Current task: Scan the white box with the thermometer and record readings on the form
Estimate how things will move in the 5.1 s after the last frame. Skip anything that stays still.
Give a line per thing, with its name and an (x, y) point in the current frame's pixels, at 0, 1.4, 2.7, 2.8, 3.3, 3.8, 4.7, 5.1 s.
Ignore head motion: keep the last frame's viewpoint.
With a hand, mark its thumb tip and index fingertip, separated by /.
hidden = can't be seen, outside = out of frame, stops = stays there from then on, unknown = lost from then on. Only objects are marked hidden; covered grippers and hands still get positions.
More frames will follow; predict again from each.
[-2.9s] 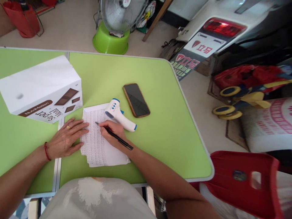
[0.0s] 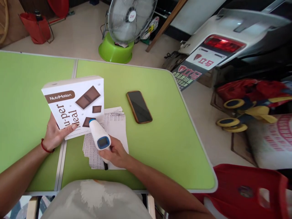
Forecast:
white Super Meal box: (75, 106) (77, 106) (71, 103) (65, 97) (50, 88) stops
white and blue infrared thermometer: (100, 136) (99, 136) (101, 135) (105, 128) (120, 116) (124, 120) stops
black pen: (105, 164) (105, 164) (105, 164) (105, 164) (105, 164) (105, 164) (119, 137) (116, 135)
left hand: (77, 125)/(69, 114) (78, 127)/(72, 117) (75, 126)/(69, 117) (72, 122)/(65, 112) (67, 112)/(46, 100) unknown
right hand: (98, 152)/(101, 148) (97, 152)/(101, 151) (99, 151)/(99, 144) (103, 142)/(103, 134) (116, 122)/(122, 115) (104, 137)/(103, 130) (108, 131)/(103, 129) (105, 130)/(101, 127)

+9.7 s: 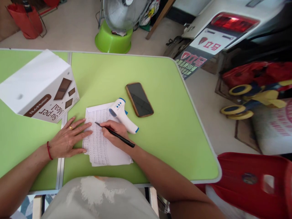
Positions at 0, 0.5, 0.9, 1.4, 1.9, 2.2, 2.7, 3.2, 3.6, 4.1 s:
white Super Meal box: (42, 86) (42, 86) (42, 86) (42, 86) (42, 86) (42, 86) (42, 87) (57, 96) (67, 103) (72, 104)
white and blue infrared thermometer: (122, 115) (122, 115) (122, 115) (122, 115) (122, 115) (122, 115) (122, 115) (119, 111) (120, 109) (96, 131)
black pen: (115, 134) (116, 134) (116, 134) (117, 135) (117, 134) (115, 136) (105, 136) (108, 129) stops
left hand: (87, 151)/(93, 132) (87, 151)/(93, 132) (87, 151)/(93, 132) (87, 151)/(93, 132) (87, 149)/(93, 132) (71, 135)/(63, 132) (66, 113)/(55, 103) unknown
right hand: (104, 128)/(100, 128) (104, 127)/(100, 127) (105, 127)/(101, 127) (106, 127)/(103, 127) (104, 127)/(102, 129) (104, 129)/(100, 131) (106, 128)/(99, 126) (117, 119)/(120, 108) (117, 120)/(123, 108) (96, 149)/(98, 145)

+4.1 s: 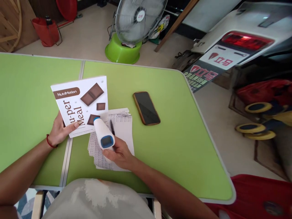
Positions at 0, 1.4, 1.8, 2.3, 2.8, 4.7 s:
white Super Meal box: (82, 105) (86, 108) (86, 108) (86, 108) (86, 108) (63, 86)
white and blue infrared thermometer: (104, 133) (103, 137) (104, 137) (104, 137) (104, 138) (130, 119)
black pen: (113, 129) (113, 129) (113, 129) (113, 129) (113, 129) (117, 138)
left hand: (80, 123)/(74, 113) (84, 129)/(80, 116) (84, 129)/(80, 119) (84, 130)/(79, 117) (83, 130)/(78, 117) (76, 134)/(56, 135)
right hand: (102, 151)/(104, 147) (101, 155)/(105, 151) (102, 155)/(105, 152) (102, 155)/(103, 151) (102, 157)/(103, 151) (115, 133)/(107, 128)

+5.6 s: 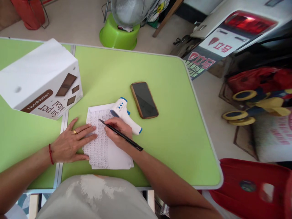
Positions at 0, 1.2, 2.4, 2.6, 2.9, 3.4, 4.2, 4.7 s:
black pen: (121, 134) (126, 133) stops
right hand: (107, 126)/(105, 125) (109, 124)/(108, 125) (111, 125)/(110, 127) (112, 124)/(111, 126) (111, 124)/(110, 126) (111, 125)/(110, 127) stops

